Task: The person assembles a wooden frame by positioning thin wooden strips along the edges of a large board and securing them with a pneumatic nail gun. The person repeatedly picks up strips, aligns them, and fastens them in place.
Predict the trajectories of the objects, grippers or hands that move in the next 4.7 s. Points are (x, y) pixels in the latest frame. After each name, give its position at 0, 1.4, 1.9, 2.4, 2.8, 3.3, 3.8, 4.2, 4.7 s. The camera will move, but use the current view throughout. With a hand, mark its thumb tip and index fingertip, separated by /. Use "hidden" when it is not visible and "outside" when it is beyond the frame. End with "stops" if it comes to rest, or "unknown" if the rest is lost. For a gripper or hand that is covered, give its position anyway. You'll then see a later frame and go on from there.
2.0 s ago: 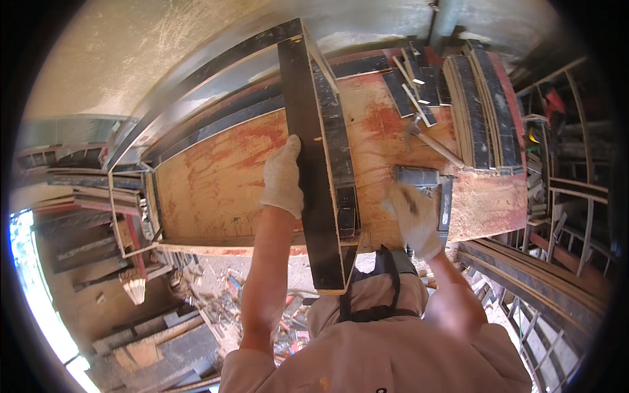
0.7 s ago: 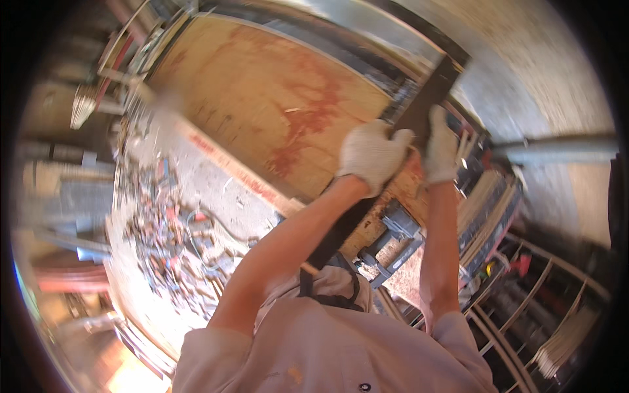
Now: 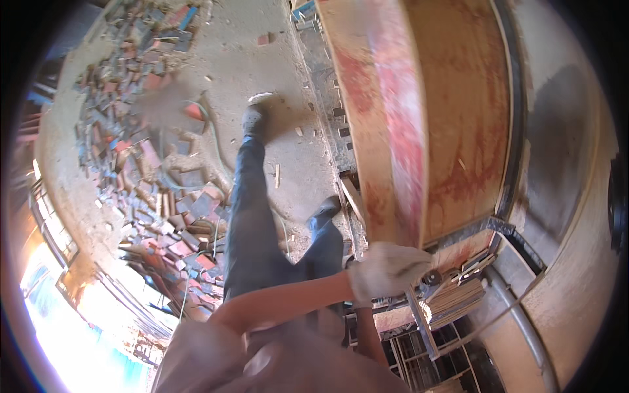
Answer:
black-faced plywood strip: hidden (331, 147) (301, 149) (338, 50) outside outside outside outside hidden
black-faced plywood strip: hidden (360, 176) (337, 180) (369, 74) outside (496, 136) (496, 136) hidden hidden
left hand: (431, 269)/(434, 265) (240, 148)/(244, 154) (184, 206)/(188, 214) (178, 172)/(186, 183) (150, 74)/(157, 79) (155, 22)/(154, 34) outside unknown
right hand: (346, 269)/(345, 269) (314, 189)/(320, 191) (284, 215)/(296, 214) (288, 137)/(303, 129) outside outside unknown

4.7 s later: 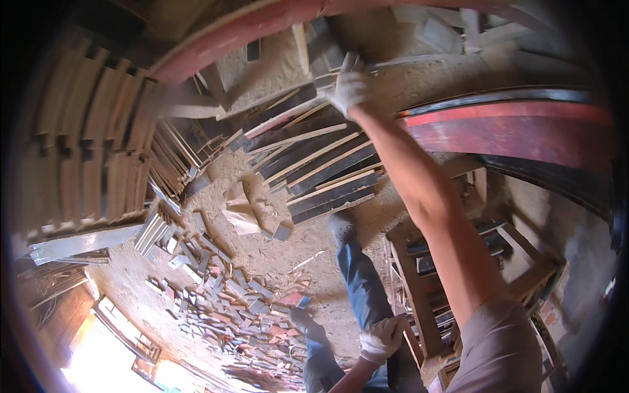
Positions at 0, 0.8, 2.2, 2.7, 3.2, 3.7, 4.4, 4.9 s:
thick black plywood strip: (339, 69) (348, 178) hidden hidden hidden hidden hidden hidden
bundle of black plywood strips: hidden hidden hidden hidden (175, 129) (197, 127) (209, 109) (225, 109)
left hand: (402, 324)/(402, 321) (356, 317)/(356, 305) (263, 362)/(256, 350) (240, 360)/(243, 356) (203, 312)/(202, 307) (176, 305)/(188, 302) (176, 302)/(182, 296) (172, 302)/(181, 297)
right hand: (315, 93)/(350, 53) (367, 260)/(372, 261) outside/(463, 388) (380, 361)/(385, 353) (207, 199)/(226, 170) (224, 142)/(224, 123) (229, 126)/(231, 121) (225, 143)/(241, 117)

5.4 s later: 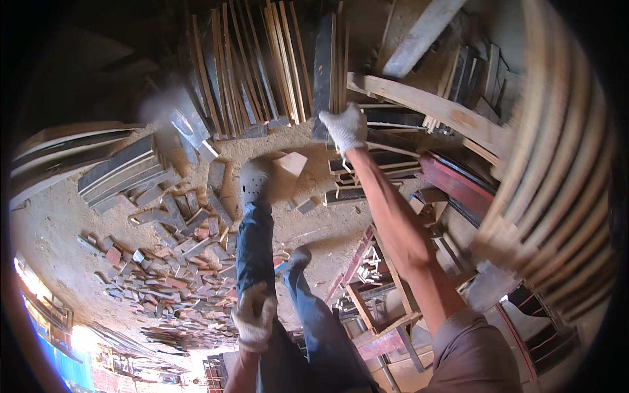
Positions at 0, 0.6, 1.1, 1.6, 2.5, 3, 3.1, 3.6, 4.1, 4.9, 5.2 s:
bundle of black plywood strips: (331, 71) (361, 328) (408, 367) (384, 361) (386, 338) stops
wide black plywood strip: hidden hidden hidden (392, 388) (369, 383) (354, 392) outside (341, 389) (330, 358) (309, 350) (310, 349)
small black plywood offcut: hidden hidden hidden hidden hidden hidden hidden hidden hidden (232, 250) (235, 262)
left hand: (272, 299)/(261, 285) (390, 365)/(386, 338) outside/(424, 390) (400, 385)/(392, 384) (382, 376)/(380, 366) (358, 390)/(353, 392) (354, 390)/(348, 390) (339, 387)/(337, 385) (318, 352)/(325, 351) (306, 351)/(310, 355) (308, 351)/(312, 355)
right hand: (323, 115)/(338, 113) outside/(375, 362) outside outside/(374, 391) (356, 385)/(354, 389) outside/(351, 392) outside (341, 392)/(336, 387) (278, 320)/(279, 314) (243, 256)/(245, 250) (244, 266)/(238, 262)

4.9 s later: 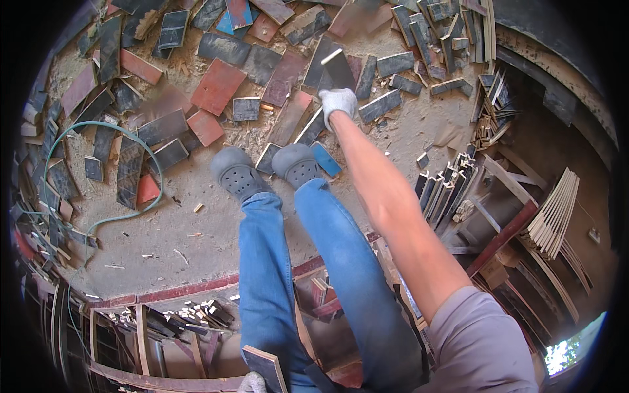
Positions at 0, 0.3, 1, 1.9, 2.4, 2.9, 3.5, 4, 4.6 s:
wide black plywood strip: (265, 371) (268, 369) (297, 367) outside outside outside outside stops
small black plywood offcut: (339, 73) (333, 79) (324, 182) outside outside outside outside outside outside
left hand: (253, 373)/(261, 386) (256, 373)/(266, 386) (275, 362)/(273, 351) outside outside outside outside outside outside
right hand: (320, 92)/(331, 95) (322, 98)/(325, 85) (346, 226)/(338, 176) outside outside outside outside outside outside

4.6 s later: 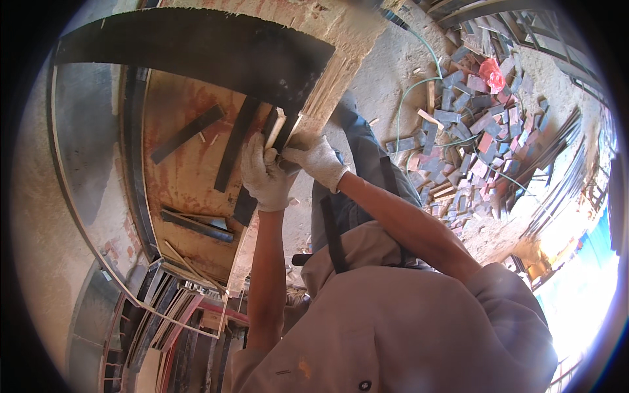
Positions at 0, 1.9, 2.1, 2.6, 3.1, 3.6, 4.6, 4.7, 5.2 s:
pneumatic nail gun: hidden hidden hidden hidden outside (361, 14) (375, 123) (379, 121) (388, 121)
small black plywood offcut: (274, 130) (287, 125) (287, 125) (290, 122) hidden hidden hidden hidden hidden
left hand: (277, 149)/(262, 135) (286, 138)/(265, 126) (286, 138)/(267, 126) (291, 138)/(266, 127) (287, 139)/(268, 128) (297, 140)/(275, 127) (298, 136)/(276, 121) (297, 135)/(275, 121) (286, 142)/(259, 134)
right hand: (284, 149)/(283, 150) (301, 122)/(302, 109) (304, 126)/(304, 114) (316, 125)/(314, 114) outside outside (411, 178)/(397, 156) (413, 178)/(398, 158) (425, 177)/(409, 163)

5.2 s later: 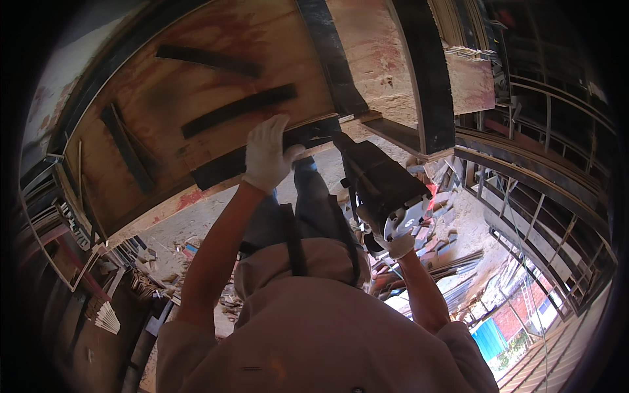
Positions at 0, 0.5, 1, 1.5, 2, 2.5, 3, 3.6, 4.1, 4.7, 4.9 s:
pneumatic nail gun: (379, 183) (351, 185) (367, 191) (395, 212) (407, 236) (433, 170) (455, 148) (472, 152) (510, 132) (543, 95) (540, 87)
thick black plywood strip: (239, 109) (239, 109) (239, 109) (239, 109) (253, 114) (322, 31) (338, 25) (364, 49) hidden hidden hidden
wide black plywood strip: (265, 151) (267, 151) (265, 149) (174, 136) (139, 123) stops
left hand: (298, 142)/(288, 119) (283, 148)/(276, 131) (285, 150)/(275, 128) (207, 125)/(182, 103) (280, 112)/(278, 97) (345, 37)/(344, 22) (355, 29)/(353, 21) (385, 54)/(391, 43) (384, 62)/(397, 46) (393, 58)/(415, 37) (393, 57)/(416, 36)
right hand: (369, 235)/(366, 219) (345, 222)/(344, 206) (363, 226)/(361, 219) (380, 236)/(385, 232) (384, 239)/(390, 234) (417, 188)/(422, 186) (435, 162)/(441, 168) (453, 168)/(453, 175) (491, 152)/(488, 152) (522, 139)/(524, 134) (524, 141)/(523, 123)

